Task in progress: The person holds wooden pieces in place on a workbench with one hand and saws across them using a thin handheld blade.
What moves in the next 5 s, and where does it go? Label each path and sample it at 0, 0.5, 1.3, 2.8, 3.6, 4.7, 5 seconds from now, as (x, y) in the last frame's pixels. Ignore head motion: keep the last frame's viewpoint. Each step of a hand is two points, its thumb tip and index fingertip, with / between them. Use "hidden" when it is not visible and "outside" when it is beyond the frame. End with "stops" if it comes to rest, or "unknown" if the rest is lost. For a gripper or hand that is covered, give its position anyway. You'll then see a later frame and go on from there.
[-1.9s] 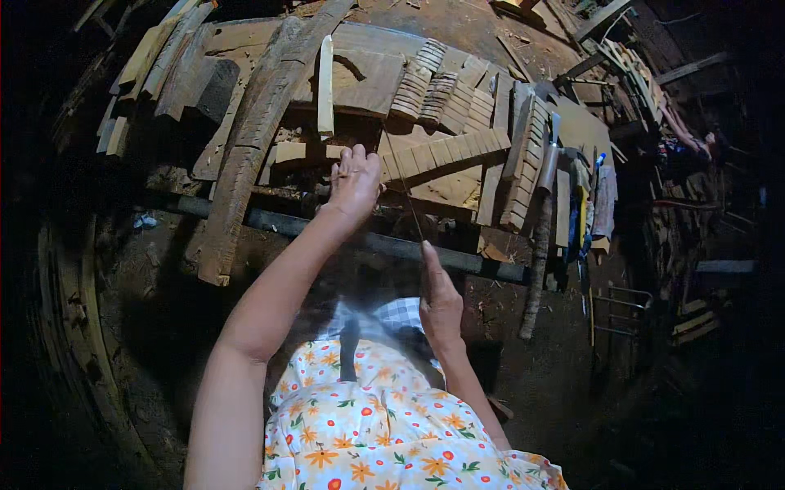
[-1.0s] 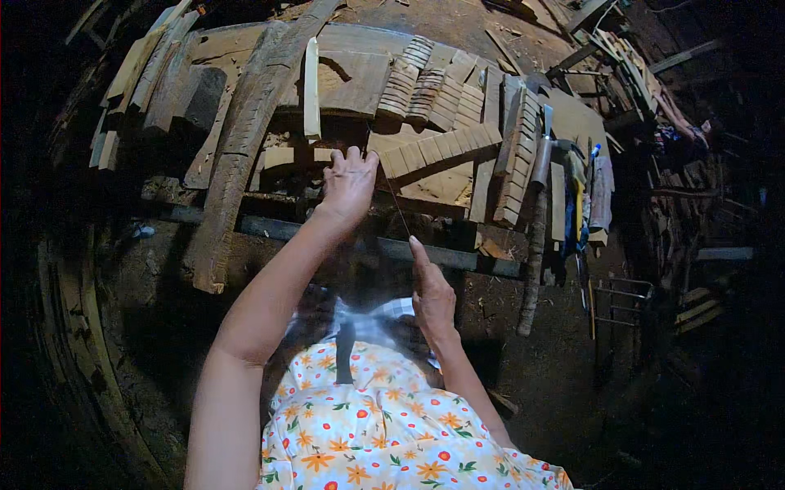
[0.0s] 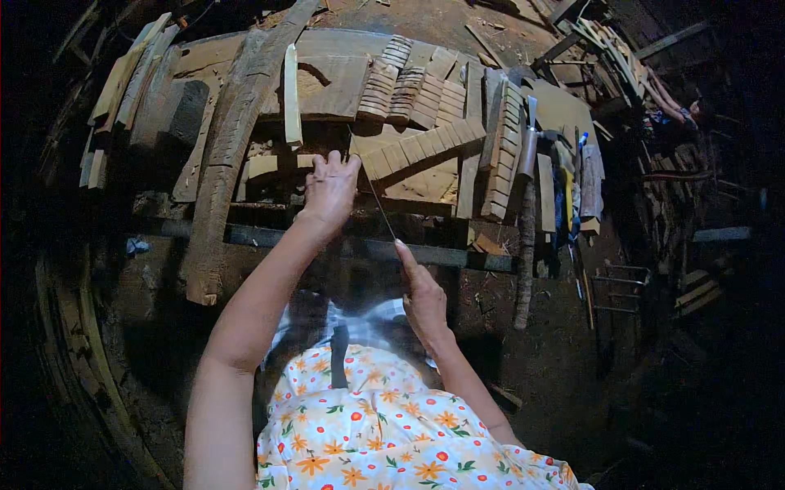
right hand: (413, 288)/(402, 243) (409, 289)/(400, 242) (405, 297)/(400, 250) (393, 292)/(394, 250) (394, 290)/(395, 249) (397, 278)/(398, 233) (406, 299)/(402, 255)

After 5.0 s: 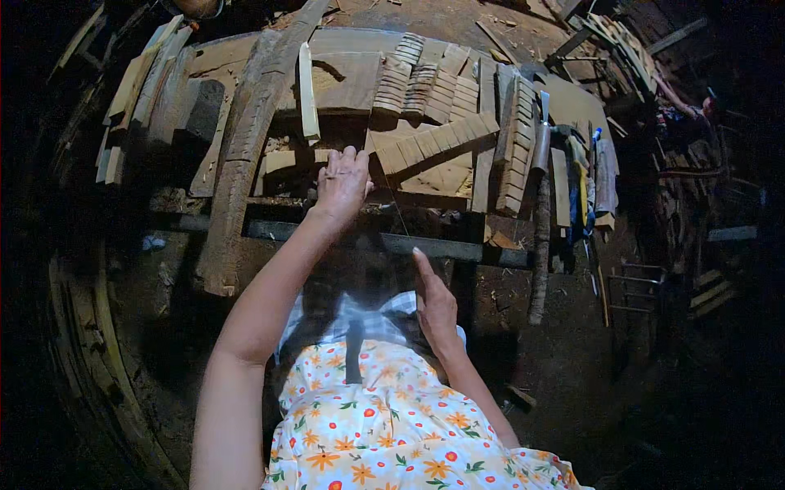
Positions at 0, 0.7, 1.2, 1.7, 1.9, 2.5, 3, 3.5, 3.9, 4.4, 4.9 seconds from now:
thin hand saw: (395, 202) (447, 216) (390, 200) (389, 205) (380, 186) (377, 175) (377, 177) (402, 221) (398, 219) (385, 215) (382, 203)
left hand: (364, 186)/(361, 160) (369, 193)/(356, 154) (355, 192)/(345, 161) (360, 187)/(356, 167) (359, 190)/(356, 165) (361, 187)/(356, 166) (361, 189)/(356, 168) (360, 191)/(356, 162) (359, 191)/(351, 166) stops
right hand: (423, 294)/(419, 250) (450, 308)/(469, 276) (422, 287)/(421, 259) (423, 288)/(418, 257) (414, 270)/(410, 234) (414, 259)/(407, 223) (415, 261)/(408, 225) (433, 303)/(432, 273) (429, 299)/(428, 269) (419, 300)/(414, 267) (419, 289)/(412, 255)

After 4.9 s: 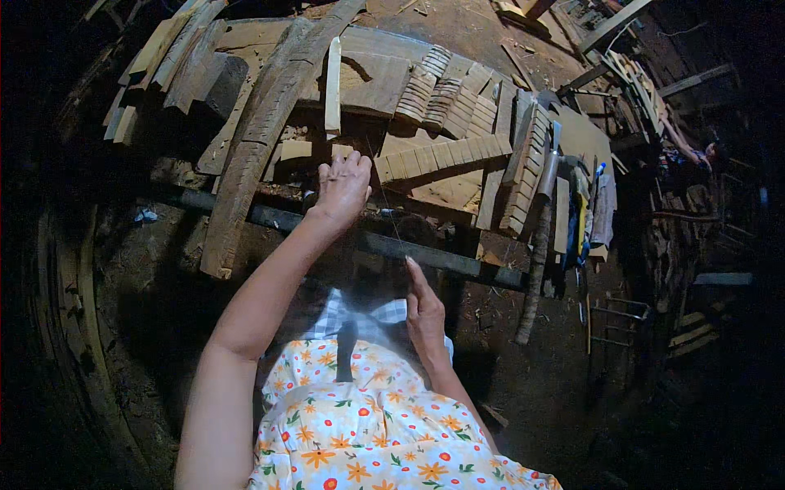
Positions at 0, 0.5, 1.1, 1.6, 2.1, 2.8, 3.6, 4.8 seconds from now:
thin hand saw: (389, 206) (385, 189) (382, 184) (378, 178) (378, 177) (425, 202) (382, 205) (378, 198)
left hand: (364, 189)/(362, 170) (363, 193)/(364, 167) (363, 194)/(362, 167) (365, 189)/(362, 168) (363, 192)/(363, 164) (358, 197)/(348, 157) (357, 192)/(358, 162) (359, 192)/(357, 168)
right hand: (414, 295)/(413, 260) (411, 277)/(411, 240) (408, 274)/(407, 238) (401, 267)/(404, 228) (406, 266)/(406, 229) (437, 298)/(443, 268) (407, 294)/(407, 259) (405, 286)/(405, 251)

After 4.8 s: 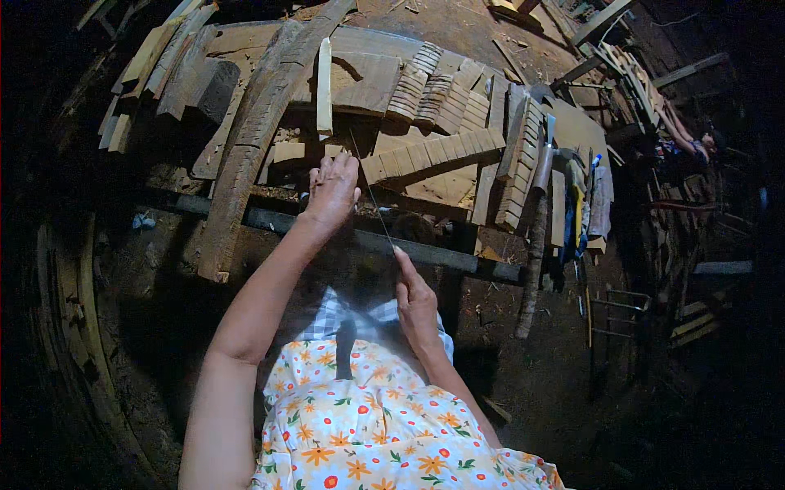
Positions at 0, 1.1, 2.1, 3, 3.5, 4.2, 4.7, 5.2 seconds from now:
thin hand saw: (373, 197) (379, 212) (372, 189) (377, 204) (371, 199) (401, 200) (372, 219) (363, 208)
right hand: (402, 284)/(401, 249) (409, 297)/(406, 263) (402, 275)/(400, 240) (406, 291)/(403, 255) (402, 288)/(399, 251) (418, 287)/(423, 256) (400, 300)/(399, 269) (394, 294)/(390, 257)

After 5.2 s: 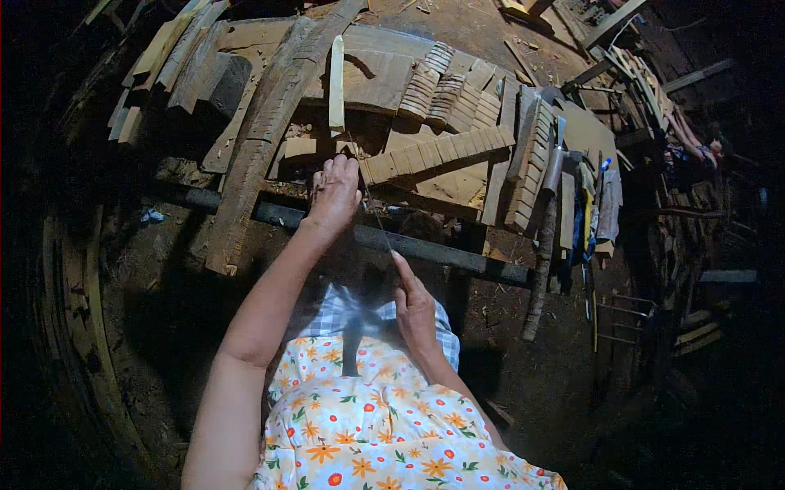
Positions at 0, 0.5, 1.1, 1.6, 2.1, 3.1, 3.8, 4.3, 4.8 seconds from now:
thin hand saw: (372, 205) (372, 206) (371, 194) (374, 206) (379, 213) (367, 183) (379, 211) (390, 217) (372, 204)
right hand: (401, 292)/(398, 255) (402, 294)/(398, 257) (400, 282)/(397, 245) (405, 293)/(401, 255) (409, 301)/(405, 263) (400, 274)/(396, 235) (411, 293)/(408, 259) (414, 299)/(414, 264) (404, 284)/(400, 251)

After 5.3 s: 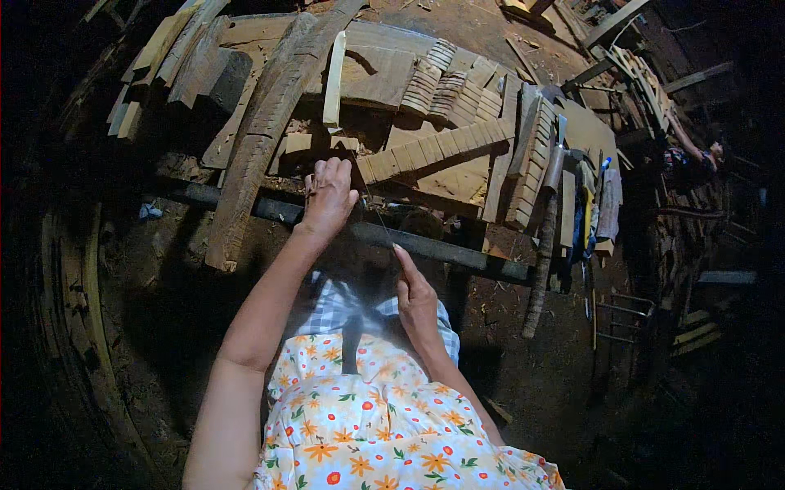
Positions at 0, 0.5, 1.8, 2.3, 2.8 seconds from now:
thin hand saw: (373, 200) (375, 212) (457, 259) (471, 244) (454, 214)
long wooden block with saw cuts: (424, 152) (422, 151) (444, 148) (444, 159) (420, 168)
left hand: (351, 194)/(346, 174) (350, 194)/(345, 171) (405, 180)/(399, 144) (404, 178)/(400, 186) (380, 195)/(381, 200)
right hand: (403, 284)/(400, 250) (409, 298)/(404, 262) (450, 342)/(465, 319) (459, 326)/(474, 304) (443, 302)/(456, 280)

